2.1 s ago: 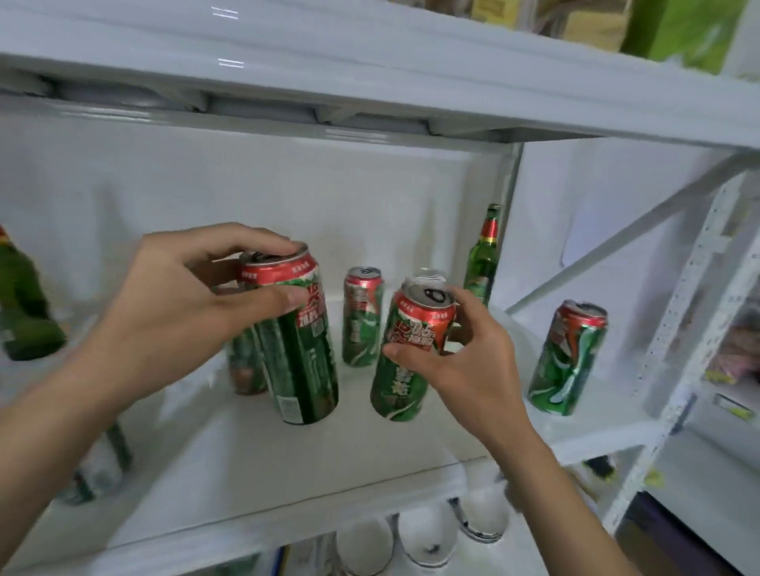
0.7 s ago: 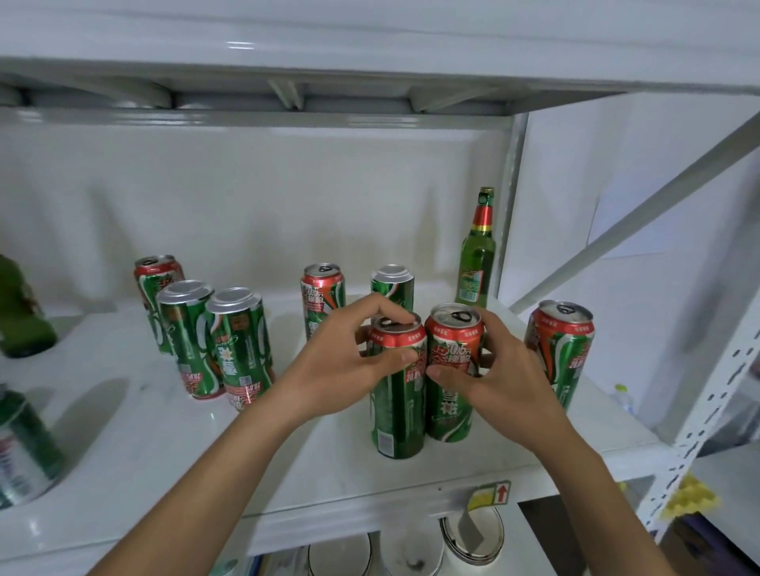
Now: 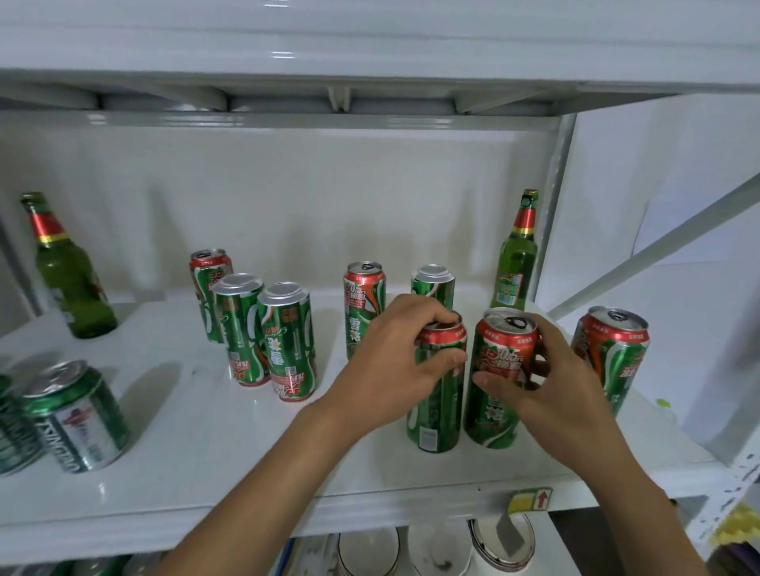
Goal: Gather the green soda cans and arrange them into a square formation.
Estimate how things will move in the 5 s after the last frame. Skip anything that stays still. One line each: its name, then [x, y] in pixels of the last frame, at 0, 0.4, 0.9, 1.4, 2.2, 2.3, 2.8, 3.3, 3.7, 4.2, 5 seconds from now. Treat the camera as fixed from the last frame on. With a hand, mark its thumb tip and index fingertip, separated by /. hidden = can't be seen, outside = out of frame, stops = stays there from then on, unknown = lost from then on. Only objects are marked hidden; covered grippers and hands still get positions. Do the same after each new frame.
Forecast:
tall green and red can: [437, 386] [423, 314] stops
tall green and red can: [500, 380] [477, 310] stops
tall green and red can: [211, 293] [211, 293] [211, 293] [191, 293] [182, 294] [161, 292] [182, 330] [378, 415] [416, 417] [431, 426] [431, 390]
tall green and red can: [241, 330] [241, 330] [241, 330] [241, 330] [191, 300] [191, 305] [312, 366] [571, 422] [541, 421] [543, 420] [496, 385]
left hand: [463, 354]/[456, 326] [422, 368]/[426, 308] [137, 298]/[162, 269] [164, 267]/[189, 241] [164, 279]/[180, 236] [138, 274]/[162, 226] [130, 316]/[169, 237] [382, 415]/[417, 323] [439, 412]/[452, 325] [477, 407]/[457, 336] [461, 364]/[444, 306]

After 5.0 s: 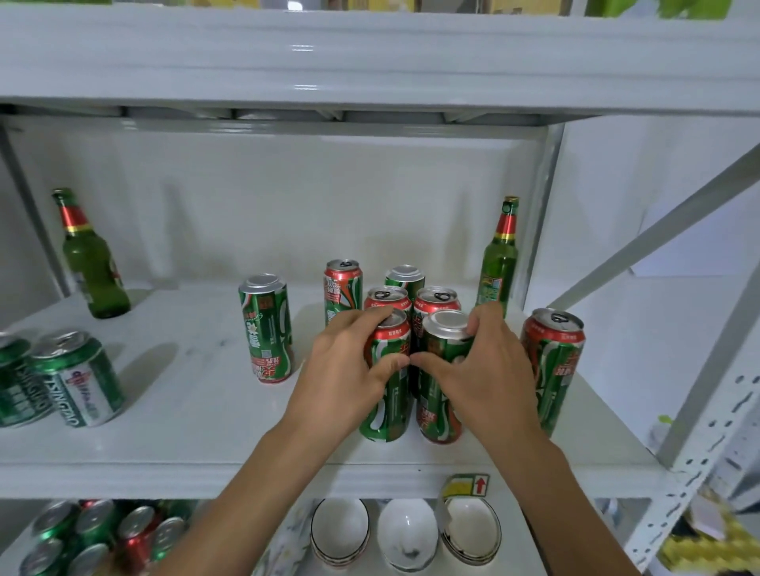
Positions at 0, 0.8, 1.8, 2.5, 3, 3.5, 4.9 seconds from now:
tall green and red can: [267, 329] [267, 329] [267, 327] [310, 331] stops
tall green and red can: [550, 366] [550, 366] [535, 361] [509, 335] [496, 324] [494, 327] [509, 340]
left hand: [405, 353]/[394, 300] [245, 328]/[245, 287] [283, 339]/[251, 302] [323, 343]/[302, 303] [292, 346]/[297, 303] [358, 269]/[363, 249] [319, 338]/[314, 276]
right hand: [409, 353]/[466, 332] [567, 347]/[614, 333] [525, 383]/[546, 336] [482, 347]/[510, 319] [482, 338]/[504, 306] [389, 258]/[393, 241] [497, 339]/[493, 309]

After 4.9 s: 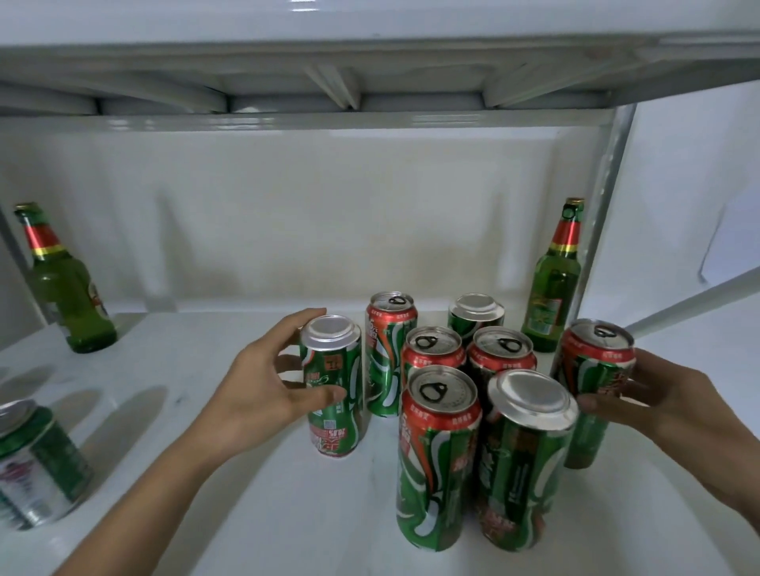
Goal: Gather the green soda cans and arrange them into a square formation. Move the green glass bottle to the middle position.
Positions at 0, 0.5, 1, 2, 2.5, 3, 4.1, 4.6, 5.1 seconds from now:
tall green and red can: [332, 386] [360, 399] stops
tall green and red can: [590, 392] [586, 397] [602, 371] hidden hidden hidden hidden hidden hidden
green glass beer bottle: [64, 283] [64, 283] [64, 283] hidden hidden hidden [157, 321] stops
green glass beer bottle: [553, 280] [553, 280] [553, 280] hidden hidden hidden [205, 322] [181, 340] [181, 340]
left hand: [340, 398]/[332, 314] [367, 415]/[355, 321] unknown
right hand: [624, 434]/[580, 360] [595, 405]/[577, 347] unknown

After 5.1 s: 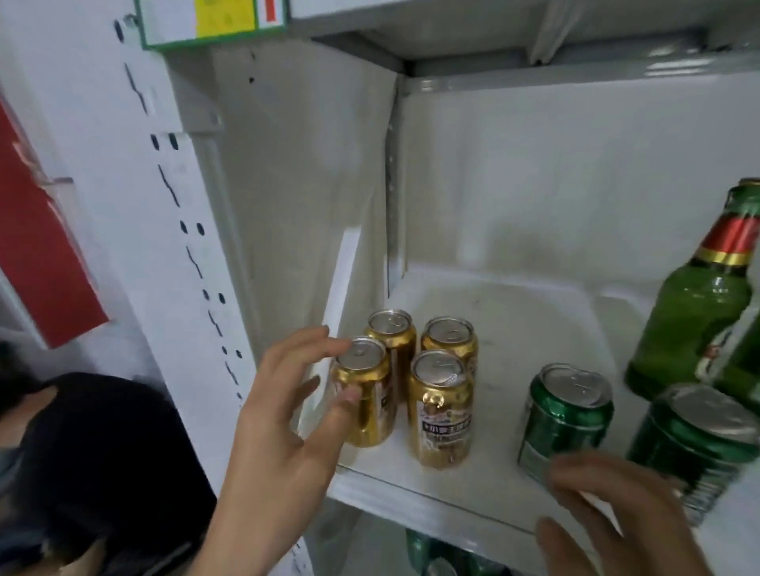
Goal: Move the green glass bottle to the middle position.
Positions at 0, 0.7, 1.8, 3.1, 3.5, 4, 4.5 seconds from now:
green glass beer bottle: [743, 368] [743, 368] [743, 368] [743, 368] [743, 368] [743, 368] outside
short green Tsingtao can: [691, 451] [691, 451] [691, 451] [685, 453] [644, 437] [645, 444] [645, 444]
gold can: [362, 392] [371, 392] [374, 374] [385, 368] stops
gold can: [441, 409] [440, 409] [432, 384] [456, 373] stops
gold can: [391, 342] [389, 335] [387, 319] [393, 315] stops
gold can: [450, 344] [445, 341] [438, 327] [452, 328] stops

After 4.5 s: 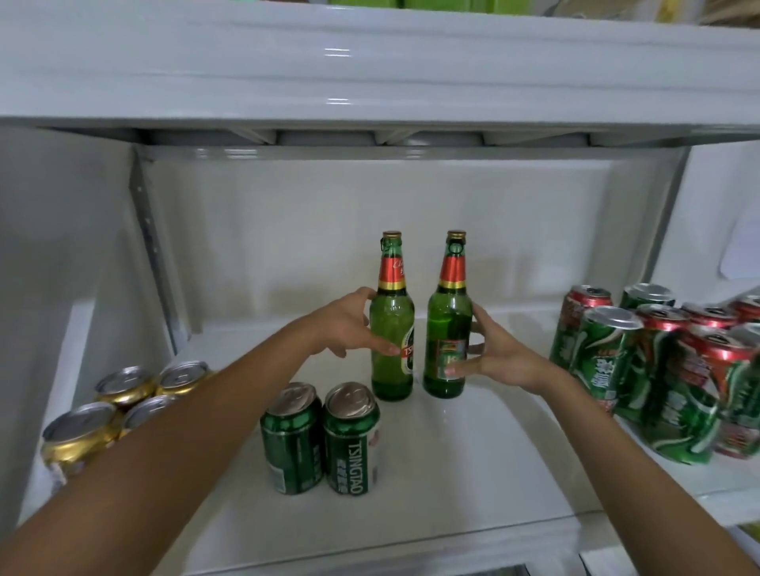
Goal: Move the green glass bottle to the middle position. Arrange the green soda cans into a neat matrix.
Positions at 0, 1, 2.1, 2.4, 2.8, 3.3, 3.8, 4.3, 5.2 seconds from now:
tall green and red can: [745, 404] [745, 404] [745, 404] [745, 404] [745, 404] outside outside outside outside
tall green and red can: [603, 359] [603, 359] [603, 359] [603, 359] [603, 359] [603, 359] [607, 367] [582, 389] [580, 373]
left hand: [400, 353]/[385, 297] [400, 343]/[367, 268] outside/[710, 318] [750, 395]/[693, 305] [756, 378]/[683, 298] outside/[715, 320] [639, 363]/[633, 308] [591, 383]/[588, 350] [632, 414]/[596, 365]
right hand: [445, 377]/[455, 300] [438, 377]/[462, 310] outside outside outside outside outside outside outside

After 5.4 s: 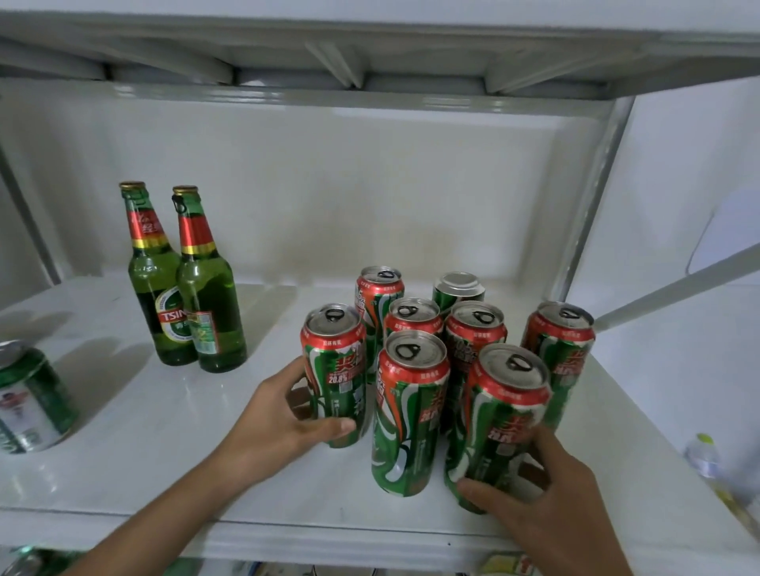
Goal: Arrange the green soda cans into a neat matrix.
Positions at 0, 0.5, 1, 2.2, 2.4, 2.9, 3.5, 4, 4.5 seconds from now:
tall green and red can: [378, 309] [378, 309] [378, 309] [380, 300] [381, 301] [381, 299] [379, 300] [401, 295] [402, 292]
tall green and red can: [458, 291] [458, 291] [458, 291] [521, 322] [522, 317] [470, 279] [477, 291] [455, 294] [454, 295]
left hand: [352, 429]/[345, 367] [295, 392]/[313, 307] [386, 292]/[418, 258] [373, 311]/[406, 277] [374, 312]/[407, 279] [373, 314]/[407, 283] [372, 315]/[404, 276] [388, 321]/[428, 282] [352, 284]/[371, 248]
right hand: [452, 499]/[487, 414] [613, 414]/[579, 336] [481, 296]/[414, 288] [497, 322]/[495, 314] [484, 332]/[495, 320] [476, 323]/[457, 305] [490, 311]/[462, 284] [468, 314]/[450, 288] [507, 290]/[491, 254]

